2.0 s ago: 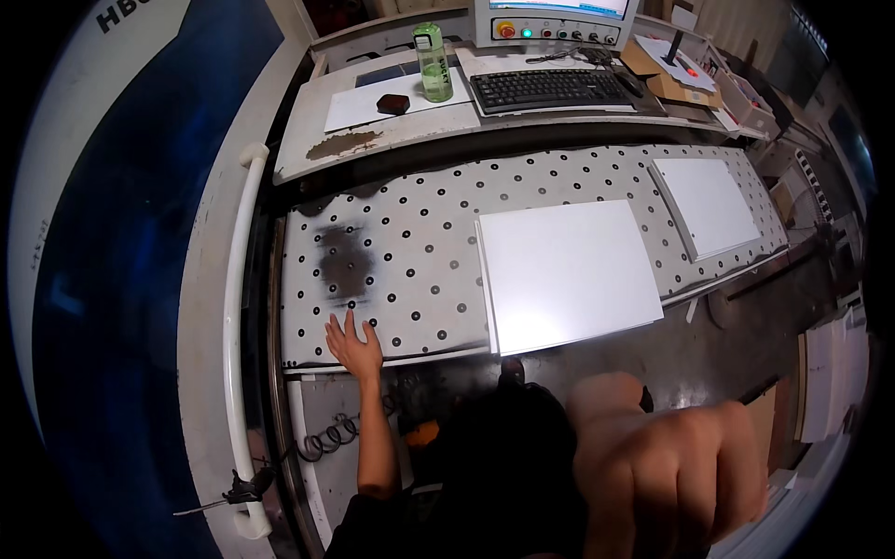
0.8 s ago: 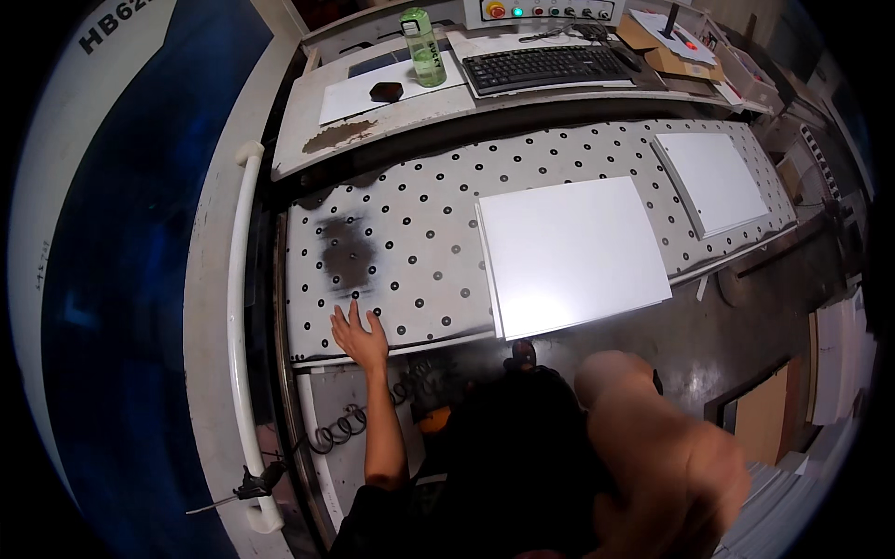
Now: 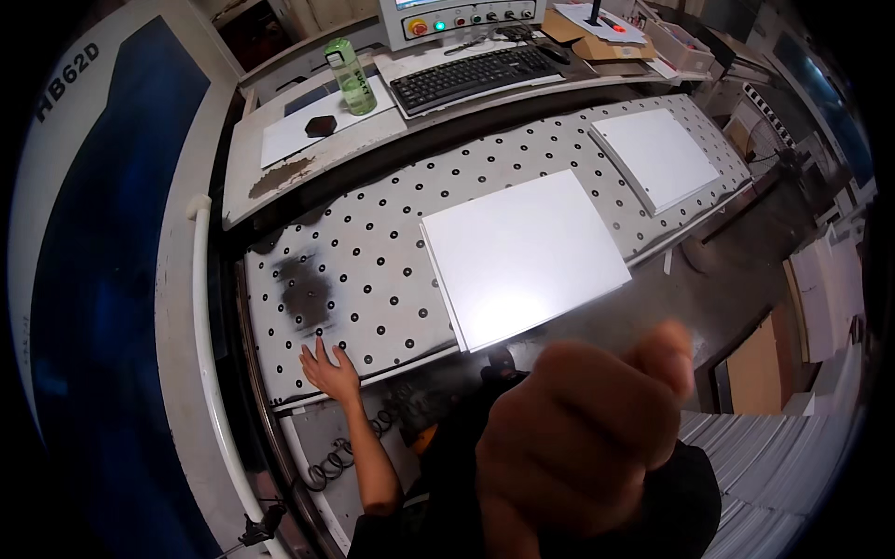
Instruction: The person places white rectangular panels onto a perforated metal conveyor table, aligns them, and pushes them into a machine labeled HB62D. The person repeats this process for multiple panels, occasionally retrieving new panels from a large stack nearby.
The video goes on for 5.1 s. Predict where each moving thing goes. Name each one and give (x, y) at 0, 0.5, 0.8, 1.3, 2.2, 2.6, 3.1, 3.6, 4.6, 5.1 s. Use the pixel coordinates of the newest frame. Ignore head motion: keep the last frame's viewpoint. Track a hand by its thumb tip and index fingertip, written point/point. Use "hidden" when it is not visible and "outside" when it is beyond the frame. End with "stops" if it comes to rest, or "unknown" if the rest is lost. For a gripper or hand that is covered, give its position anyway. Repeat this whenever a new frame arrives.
black air blow gun: (260, 528) (260, 528) (260, 528) (260, 528) (266, 506) (402, 403) (357, 407) (372, 406) (377, 417) (288, 400)
white rectangular panel: hidden hidden hidden (259, 277) (259, 277) (259, 277) (259, 277) (259, 277) (292, 293) (309, 301)
left hand: (334, 348)/(318, 339) (337, 347)/(319, 338) (337, 345)/(320, 336) (321, 457)/(300, 446) (268, 485)/(236, 492) (419, 395)/(407, 380) (364, 394)/(367, 395) (375, 396)/(378, 396) (378, 408)/(383, 405) (292, 390)/(301, 408)
right hand: (695, 392)/(637, 454) (675, 534)/(646, 527) (694, 502)/(691, 485) (612, 516)/(617, 510) (405, 206)/(412, 236) (404, 239)/(398, 251) (364, 294)/(360, 304) (347, 313)/(345, 322) (386, 298)/(366, 281) (414, 299)/(392, 283)

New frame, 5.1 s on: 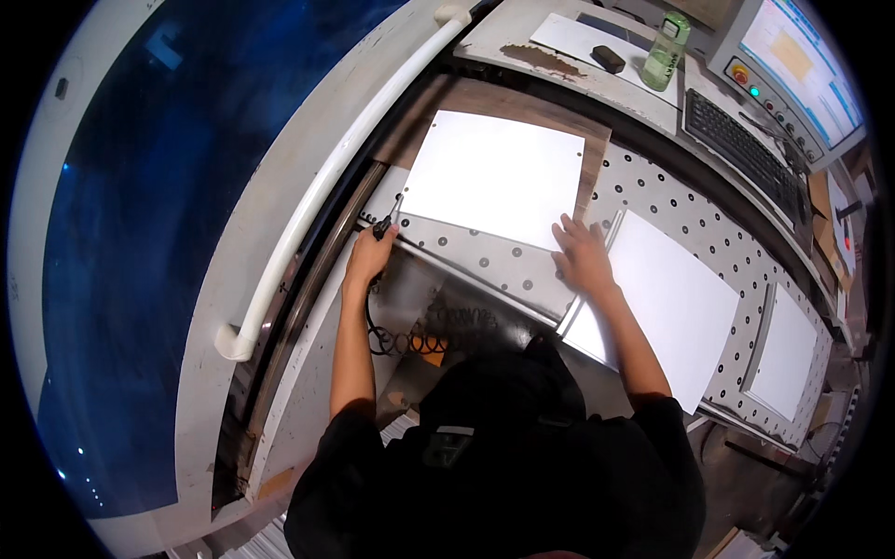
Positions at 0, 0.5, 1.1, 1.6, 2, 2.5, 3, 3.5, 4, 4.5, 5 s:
black air blow gun: (382, 228) (428, 139) (505, 203) (239, 264) (236, 312) (258, 316) stops
white rectangular panel: (496, 177) (508, 178) (510, 173) (510, 173) (511, 170) (518, 173) (508, 172) (538, 201) (730, 329) (770, 365) (788, 365)
left hand: (397, 225)/(387, 244) (442, 142)/(433, 161) (526, 215)/(510, 227) (263, 246)/(247, 230) (235, 295)/(209, 301) (416, 212)/(392, 188) (416, 198)/(399, 182) (420, 209)/(411, 199) (632, 301)/(629, 274) (719, 359)/(722, 334) (740, 375)/(747, 335)
right hand: (560, 256)/(558, 227) (556, 254)/(555, 226) (552, 254)/(568, 220) (552, 254)/(570, 220) (549, 252)/(570, 219) (543, 247)/(572, 220) (546, 236)/(561, 221) (598, 244)/(599, 237) (723, 403)/(728, 388) (754, 413)/(757, 408) (748, 385)/(757, 402)

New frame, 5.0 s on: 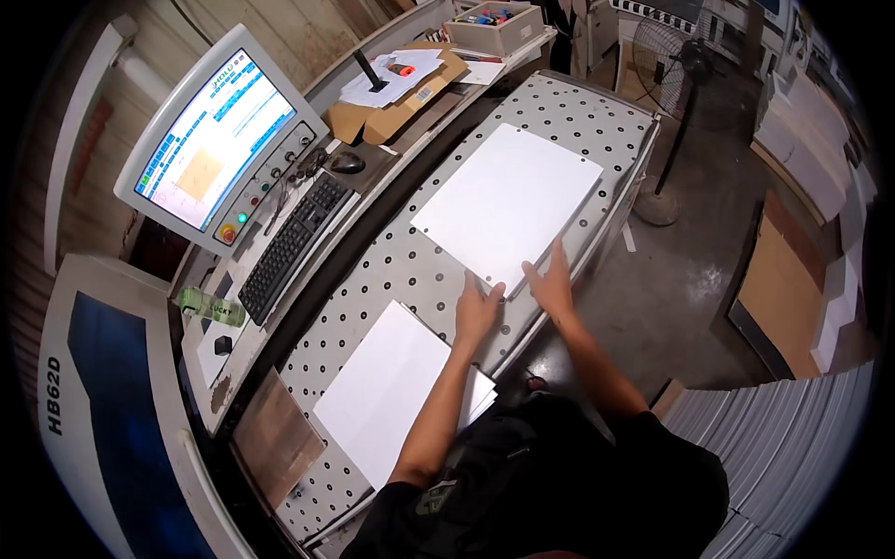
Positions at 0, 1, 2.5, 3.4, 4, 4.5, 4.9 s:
white rectangular panel: (394, 391) (394, 391) (298, 452) (238, 468) (229, 464) (225, 460) (223, 460)
left hand: (504, 285)/(466, 266) (332, 436)/(307, 435) (282, 484)/(275, 487) (285, 486)/(277, 506) (273, 489)/(265, 498) (270, 492)/(267, 500) (274, 495)/(269, 504)
right hand: (526, 264)/(560, 237) (470, 335)/(461, 314) (360, 426)/(349, 405) (289, 473)/(272, 456) (275, 476)/(261, 459) (273, 480)/(259, 460) (280, 487)/(258, 461)

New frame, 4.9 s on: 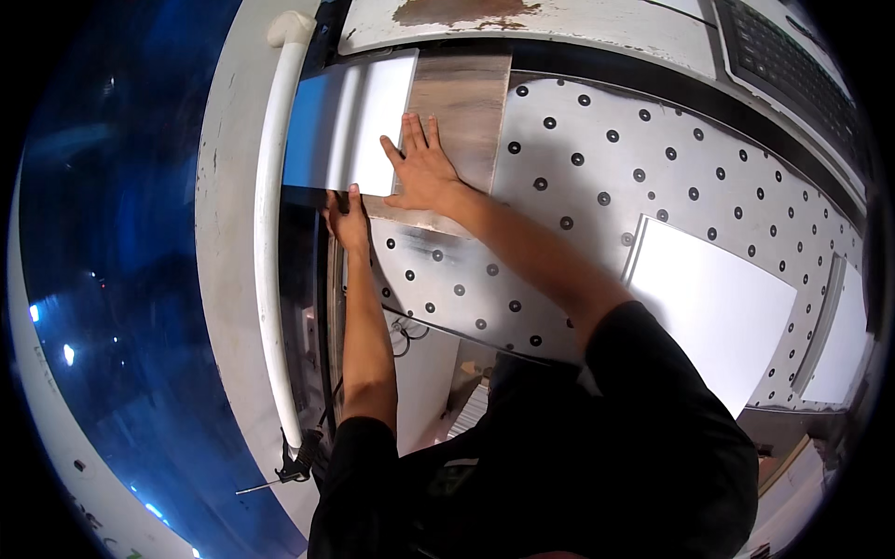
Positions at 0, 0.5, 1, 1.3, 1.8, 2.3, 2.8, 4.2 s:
white rectangular panel: (348, 124) (328, 147) (331, 148) (299, 182) (330, 186) (331, 269) stops
left hand: (355, 187)/(330, 187) (360, 182)/(330, 185) (361, 184)/(332, 187) (364, 183)/(336, 186) (366, 162)/(343, 168) (394, 191)/(371, 176) (420, 236)/(394, 221) (419, 249)/(403, 234)

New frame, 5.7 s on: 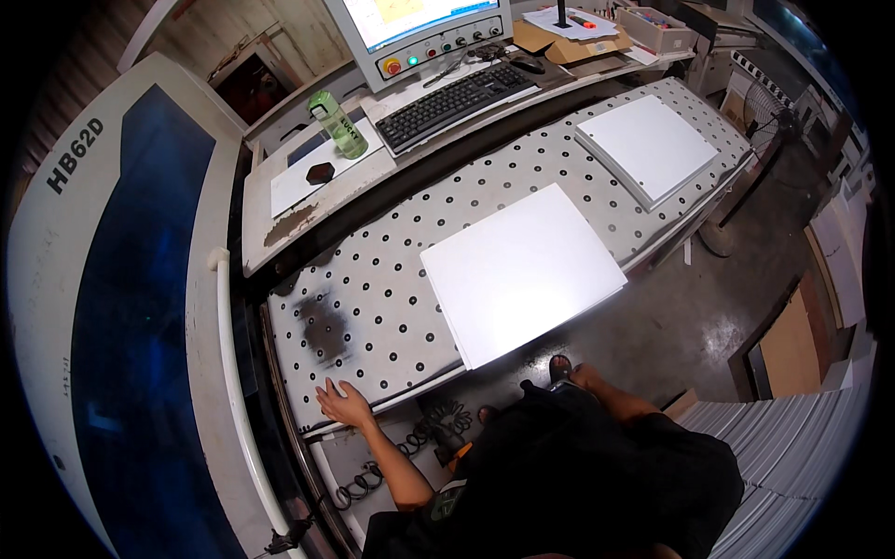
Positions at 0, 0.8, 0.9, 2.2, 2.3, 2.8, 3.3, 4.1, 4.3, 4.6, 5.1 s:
black air blow gun: (288, 538) (288, 538) (288, 538) (288, 538) (288, 538) (288, 538) (284, 497) (370, 405) (396, 410) (353, 421) (366, 398)
white rectangular panel: (260, 329) (260, 329) (260, 329) (260, 329) (260, 329) (260, 329) (260, 329) (260, 329) (260, 329) (269, 312) (279, 309)
right hand: (567, 372)/(573, 374) (567, 371)/(575, 374) (567, 371)/(575, 374) (566, 374)/(571, 373) (567, 373)/(572, 371) (564, 375)/(567, 378) (523, 394)/(535, 387) (426, 383)/(422, 380) (387, 323)/(385, 328) (351, 320)/(346, 302) (359, 330)/(344, 304)

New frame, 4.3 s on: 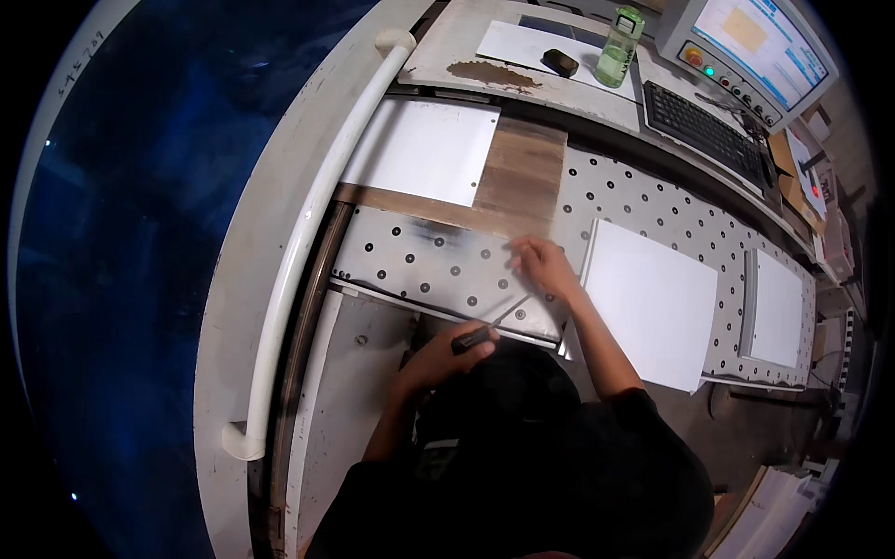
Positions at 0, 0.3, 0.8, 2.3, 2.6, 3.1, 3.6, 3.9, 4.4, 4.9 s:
black air blow gun: (471, 340) (413, 314) (446, 303) (448, 182) (487, 205) (418, 281) (229, 384) (262, 387) stops
white rectangular panel: (427, 151) (433, 144) (440, 146) (511, 181) (512, 178) (501, 183) (464, 198) (459, 205) (472, 203) (509, 252)
left hand: (489, 343)/(490, 339) (438, 309)/(432, 306) (468, 300)/(466, 298) (473, 185)/(470, 193) (516, 213)/(498, 225) (448, 287)/(440, 279) (230, 359)/(204, 359) (255, 401)/(214, 428) (401, 242)/(371, 220) (393, 280)/(381, 265)
right hand: (521, 249)/(510, 249) (480, 212)/(485, 190) (472, 223)/(478, 189) (539, 264)/(544, 236) (543, 262)/(551, 229) (542, 262)/(547, 233) (544, 262)/(547, 235) (545, 270)/(549, 243) (535, 261)/(547, 240) (568, 288)/(565, 277)

